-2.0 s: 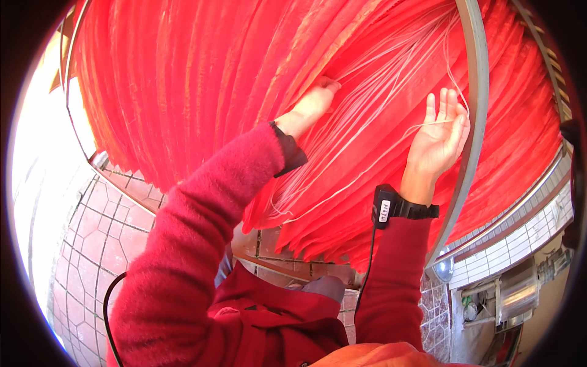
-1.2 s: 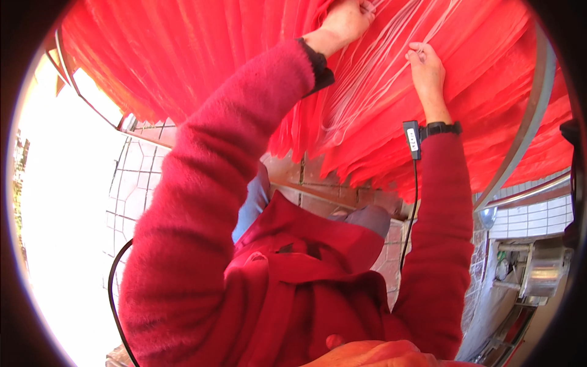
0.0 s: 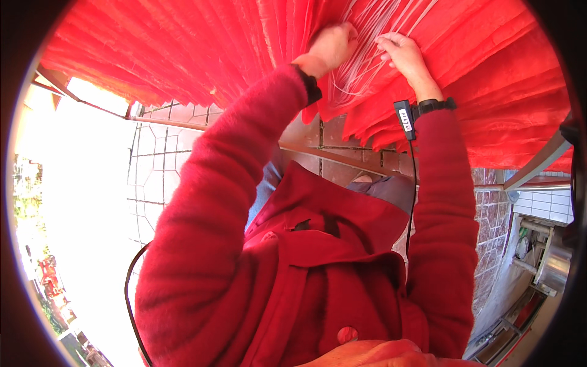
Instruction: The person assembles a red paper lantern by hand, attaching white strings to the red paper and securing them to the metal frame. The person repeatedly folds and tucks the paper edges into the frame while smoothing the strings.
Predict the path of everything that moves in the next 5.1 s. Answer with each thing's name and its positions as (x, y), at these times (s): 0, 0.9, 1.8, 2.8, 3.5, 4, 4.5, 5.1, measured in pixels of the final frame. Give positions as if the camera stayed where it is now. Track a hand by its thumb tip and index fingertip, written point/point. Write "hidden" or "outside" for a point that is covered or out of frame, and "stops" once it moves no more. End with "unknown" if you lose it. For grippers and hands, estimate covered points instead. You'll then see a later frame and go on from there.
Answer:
red pleated lantern paper: (321, 32) (338, 61) (339, 54) (411, 50) (386, 44) (343, 19) (343, 20) (352, 28)
bunch of white strings: (369, 39) (388, 58) (378, 49) hidden hidden hidden hidden hidden
left hand: (354, 42)/(353, 34) (355, 96)/(358, 93) (349, 108)/(351, 105) (403, 82)/(400, 49) (400, 94)/(394, 73) (344, 35)/(330, 18) (338, 24)/(337, 23) (344, 33)/(340, 29)
right hand: (378, 38)/(376, 40) (401, 67)/(395, 66) (384, 75)/(387, 73) (429, 66)/(416, 52) (421, 63)/(401, 54) (371, 69)/(379, 51) (379, 29)/(376, 29) (370, 34)/(369, 35)

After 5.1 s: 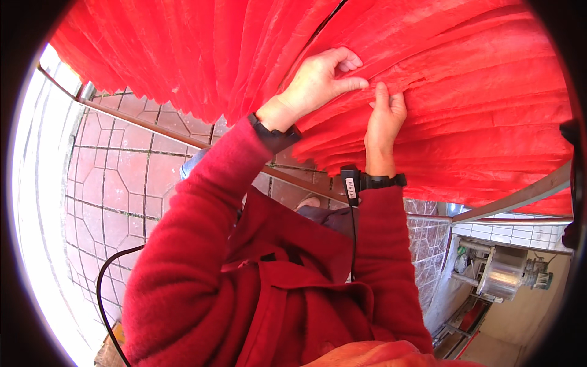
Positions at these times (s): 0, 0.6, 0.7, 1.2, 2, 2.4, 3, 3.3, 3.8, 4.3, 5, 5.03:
red pleated lantern paper: (367, 69) (344, 66) (345, 70) (329, 75) (299, 94) (305, 103) (299, 97) (300, 97) (295, 98) (291, 94) stops
left hand: (360, 73)/(354, 67) (336, 64)/(329, 58) (336, 73)/(330, 65) (314, 83)/(314, 69) (293, 110)/(289, 106) (290, 145)/(285, 132) (278, 118)/(275, 114) (273, 119)/(273, 115) (281, 135)/(277, 126) (284, 123)/(279, 122) (274, 118)/(271, 117) (274, 118)/(272, 116)
right hand: (382, 81)/(379, 81) (372, 87)/(368, 90) (370, 87)/(366, 89) (353, 98)/(351, 98) (303, 122)/(307, 130) (309, 128)/(305, 130) (314, 114)/(310, 121) (313, 119)/(306, 130) (276, 142)/(278, 134) (272, 136)/(273, 135) (287, 134)/(285, 131) (287, 134)/(284, 131)

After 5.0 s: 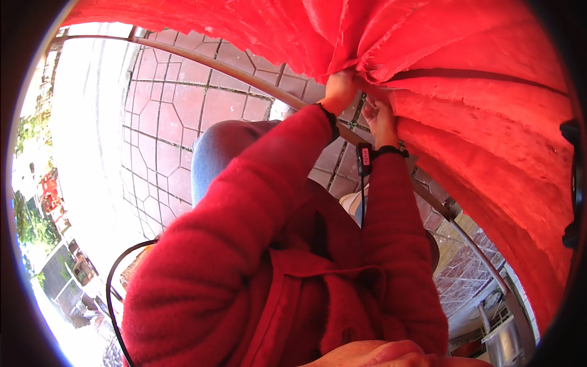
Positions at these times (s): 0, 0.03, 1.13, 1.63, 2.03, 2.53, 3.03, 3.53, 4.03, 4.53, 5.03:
red pleated lantern paper: (385, 50) (386, 50) (393, 60) (389, 59) (389, 52) (391, 66) (387, 63) (384, 58) (385, 62) (391, 60) (393, 60)
left hand: (358, 78)/(356, 74) (359, 78)/(357, 74) (371, 89)/(364, 79) (379, 82)/(374, 65) (378, 83)/(374, 68) (381, 96)/(379, 80) (364, 80)/(357, 72) (368, 86)/(363, 74) (352, 79)/(349, 77) (371, 106)/(376, 103) (366, 78)/(381, 73)
right hand: (375, 101)/(373, 96) (374, 101)/(373, 95) (374, 96)/(381, 94) (369, 97)/(382, 94) (378, 96)/(386, 90) (382, 105)/(388, 101) (376, 106)/(382, 98) (372, 93)/(379, 87) (396, 102)/(400, 100) (384, 104)/(385, 105) (380, 110)/(378, 112)

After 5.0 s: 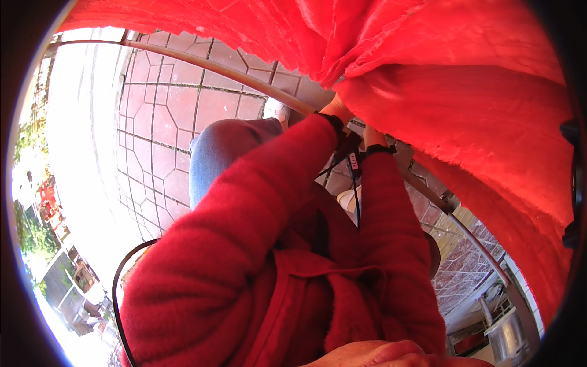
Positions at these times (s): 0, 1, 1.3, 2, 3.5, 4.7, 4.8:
red pleated lantern paper: (385, 55) (380, 53) (386, 51) (406, 24) (432, 17) (432, 10) (431, 9)
left hand: (358, 74)/(373, 69) (356, 55)/(373, 53) (358, 52)/(379, 50) (388, 55)/(409, 61) (418, 126)/(422, 120) (378, 31)/(394, 32) (378, 27)/(395, 29)
right hand: (373, 106)/(372, 108) (385, 102)/(381, 103) (375, 107)/(373, 107) (389, 92)/(392, 89) (430, 81)/(435, 66) (490, 103)/(471, 84) (492, 103)/(471, 84)

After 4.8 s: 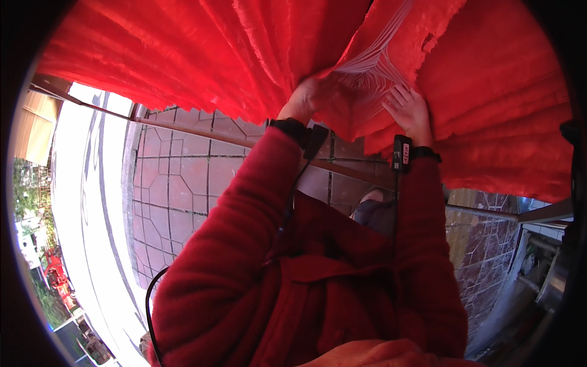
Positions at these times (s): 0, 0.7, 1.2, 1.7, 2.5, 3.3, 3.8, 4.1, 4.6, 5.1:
red pleated lantern paper: (349, 50) (347, 42) (344, 40) (341, 49) (348, 47) (375, 61) (383, 65) (364, 53) (356, 47) (356, 41)
bunch of white strings: (374, 62) (370, 56) (374, 51) (382, 55) (392, 56) (390, 53) (386, 53) (383, 53) (380, 43) (387, 45)
left hand: (323, 76)/(333, 73) (314, 71)/(321, 65) (321, 66)/(329, 66) (323, 65)/(333, 66) (322, 66)/(333, 64) (344, 82)/(349, 82) (368, 137)/(369, 129) (365, 107)/(363, 105) (346, 57)/(354, 55) (322, 55)/(322, 46)
right hand: (410, 86)/(395, 84) (414, 84)/(400, 82) (392, 85)/(386, 87) (383, 79)/(371, 72) (388, 66)/(378, 72) (393, 69)/(381, 67) (379, 61)/(369, 60) (373, 60)/(363, 54) (380, 63)/(374, 64) (399, 65)/(389, 59)

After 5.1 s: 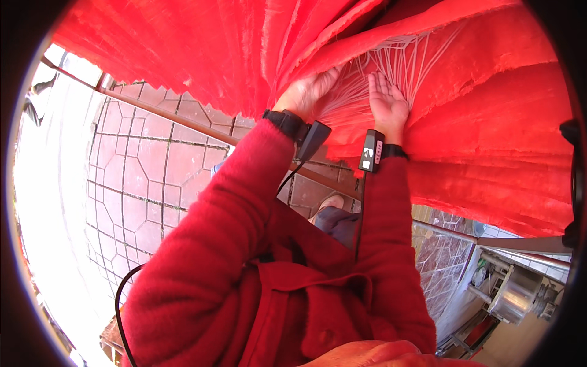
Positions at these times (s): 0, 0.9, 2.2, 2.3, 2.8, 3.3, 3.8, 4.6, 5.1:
red pleated lantern paper: (358, 50) (356, 49) (335, 38) (334, 38) (335, 34) (333, 32) (328, 30) (340, 53) (334, 46)
bunch of white strings: (390, 62) (393, 61) (385, 53) (385, 56) (389, 55) (390, 58) (390, 34) (400, 43) (391, 37)
left hand: (321, 57)/(323, 47) (328, 52)/(334, 43) (318, 40)/(326, 36) (313, 36)/(323, 32) (300, 28)/(314, 22) (308, 35)/(323, 31) (315, 41)/(325, 37) (303, 33)/(310, 33) (306, 34)/(312, 32)
right hand: (394, 84)/(384, 75) (384, 88)/(381, 83) (383, 71)/(391, 72) (387, 72)/(395, 72) (401, 76)/(406, 75) (403, 77)/(383, 72) (403, 54)/(382, 42) (456, 89)/(430, 65) (384, 71)/(362, 61)

